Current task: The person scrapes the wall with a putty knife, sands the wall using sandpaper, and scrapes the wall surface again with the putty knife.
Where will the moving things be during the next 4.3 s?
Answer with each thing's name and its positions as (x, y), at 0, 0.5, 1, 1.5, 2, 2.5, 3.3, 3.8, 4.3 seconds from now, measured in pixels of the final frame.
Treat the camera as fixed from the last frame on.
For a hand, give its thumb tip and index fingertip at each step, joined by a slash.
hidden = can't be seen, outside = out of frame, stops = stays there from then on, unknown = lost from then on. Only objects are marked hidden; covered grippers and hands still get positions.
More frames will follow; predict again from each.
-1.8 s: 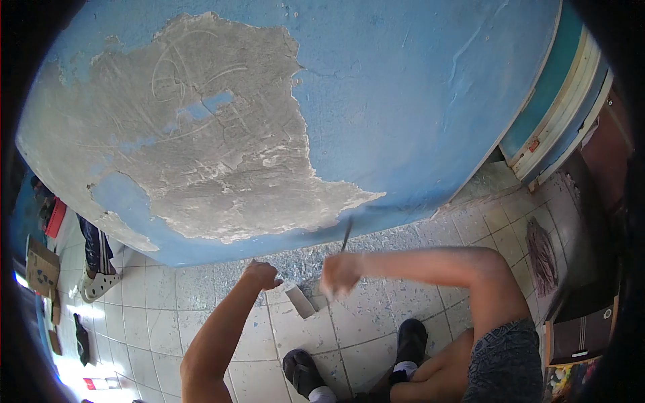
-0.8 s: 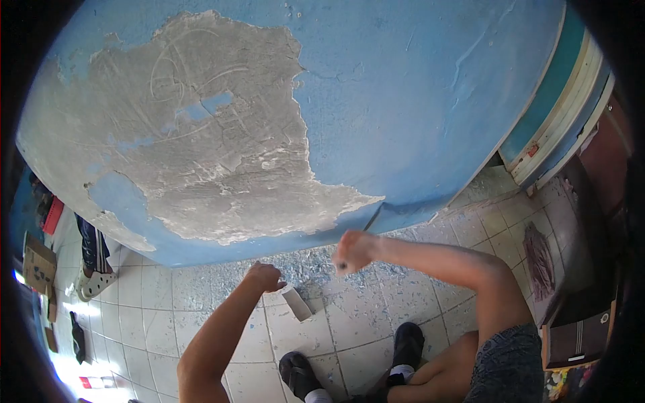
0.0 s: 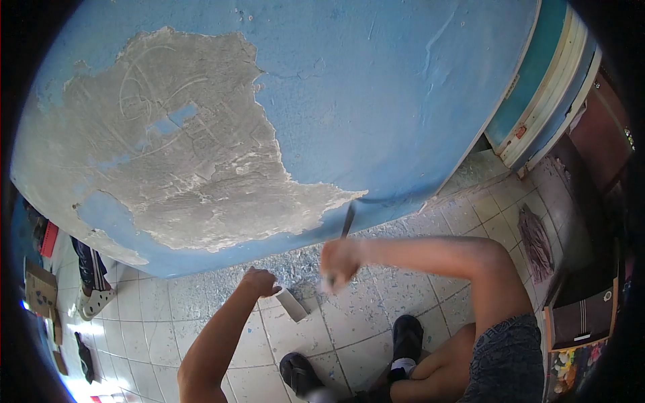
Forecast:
putty knife with green and gray handle: (343, 237) (360, 225) (360, 237) (343, 256) (348, 235) (360, 225) (356, 223) (355, 250) (354, 259)
right hand: (328, 294)/(341, 275) (339, 279)/(351, 264) (342, 285)/(355, 271) (337, 302)/(345, 285) (338, 297)/(345, 282) (340, 272)/(348, 259) (331, 267)/(341, 255) (345, 293)/(354, 280) (350, 304)/(356, 288)

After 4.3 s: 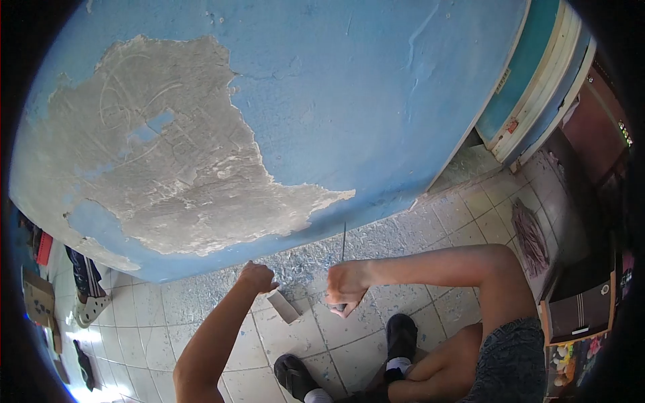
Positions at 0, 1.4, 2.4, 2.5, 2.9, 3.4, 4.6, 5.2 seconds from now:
putty knife with green and gray handle: (343, 260) (378, 224) (388, 196) (389, 196) (390, 197) (389, 195) (279, 358) (291, 250)
left hand: (279, 286)/(266, 282) (276, 291)/(264, 287) (279, 290)/(267, 285) (279, 289)/(267, 284) (278, 290)/(266, 285) (278, 289)/(266, 286) (235, 270)/(224, 264) (231, 269)/(220, 265)
right hand: (340, 306)/(345, 289) (367, 266)/(377, 254) (366, 241)/(378, 228) (368, 246)/(379, 233) (369, 244)/(381, 231) (367, 246)/(379, 232) (281, 372)/(289, 352) (276, 299)/(282, 293)

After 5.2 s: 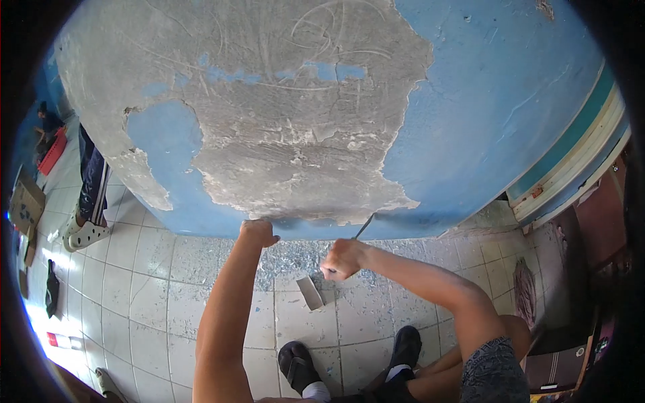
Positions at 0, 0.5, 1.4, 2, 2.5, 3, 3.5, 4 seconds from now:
putty knife with green and gray handle: (355, 238) (354, 255) (362, 236) (361, 234) (371, 230) (353, 241) (346, 248) (344, 261)
left hand: (278, 241)/(264, 235) (275, 242)/(260, 240) (307, 273)/(294, 271) (336, 351)/(331, 353) stops
right hand: (326, 280)/(331, 277) (333, 288)/(337, 285) (337, 281)/(346, 276) (336, 277)/(340, 274) (333, 266)/(344, 265) (329, 285)/(336, 280) (326, 290)/(334, 286) (330, 298)/(334, 293)

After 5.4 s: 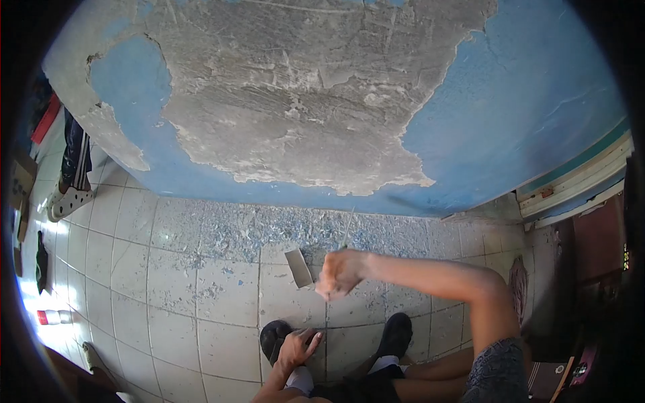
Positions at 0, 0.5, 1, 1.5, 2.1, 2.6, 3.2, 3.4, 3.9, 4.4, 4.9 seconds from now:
putty knife with green and gray handle: (344, 249) (341, 250) (343, 230) (355, 224) (346, 235) (350, 228) (340, 234) (348, 226) (364, 200) (362, 206) (342, 246)
right hand: (327, 283)/(335, 275) (328, 286)/(333, 281) (322, 272)/(325, 267) (328, 276)/(336, 270) (324, 276)/(330, 270) (326, 274)/(333, 267) (315, 259)/(324, 258) (324, 247)/(334, 253) (374, 196)/(371, 214) (372, 205)/(364, 219) (347, 233)/(347, 237)

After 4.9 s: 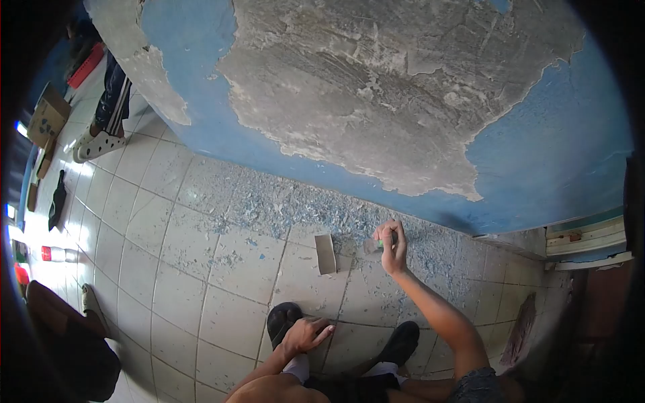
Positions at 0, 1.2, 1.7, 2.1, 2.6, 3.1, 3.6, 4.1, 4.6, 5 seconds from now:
putty knife with green and gray handle: (378, 243) (364, 228) (371, 241) (374, 240) (370, 244) (368, 246) (435, 233) (427, 207) (436, 215) (431, 207)
right hand: (387, 230)/(385, 235) (375, 248)/(382, 231) (376, 263)/(384, 249) (376, 263)/(384, 251) (373, 263)/(381, 247) (371, 266)/(381, 250) (432, 244)/(445, 228) (432, 222)/(444, 218) (436, 227)/(449, 216) (430, 221)/(444, 207)

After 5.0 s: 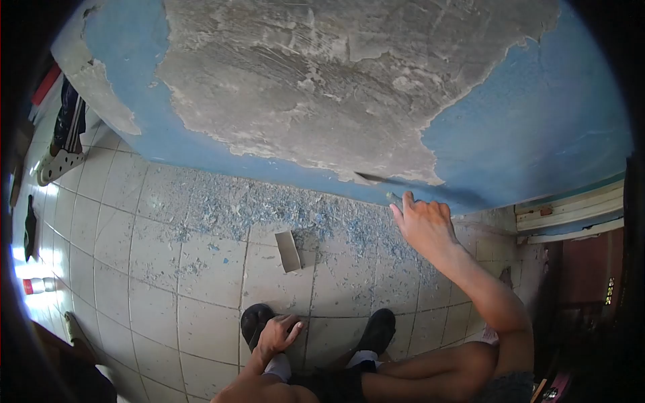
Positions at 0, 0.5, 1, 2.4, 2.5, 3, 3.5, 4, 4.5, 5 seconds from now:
putty knife with green and gray handle: (389, 195) (365, 196) (357, 192) (384, 201) (388, 203) (386, 199) (387, 204) stops
right hand: (390, 210)/(403, 195) (370, 208)/(384, 204) (363, 203)/(374, 185) (394, 215)/(400, 201) (394, 214)/(400, 200) (392, 214)/(399, 198) (392, 215)/(400, 206) (389, 214)/(397, 199) (385, 219)/(392, 203) (392, 220)/(399, 207)

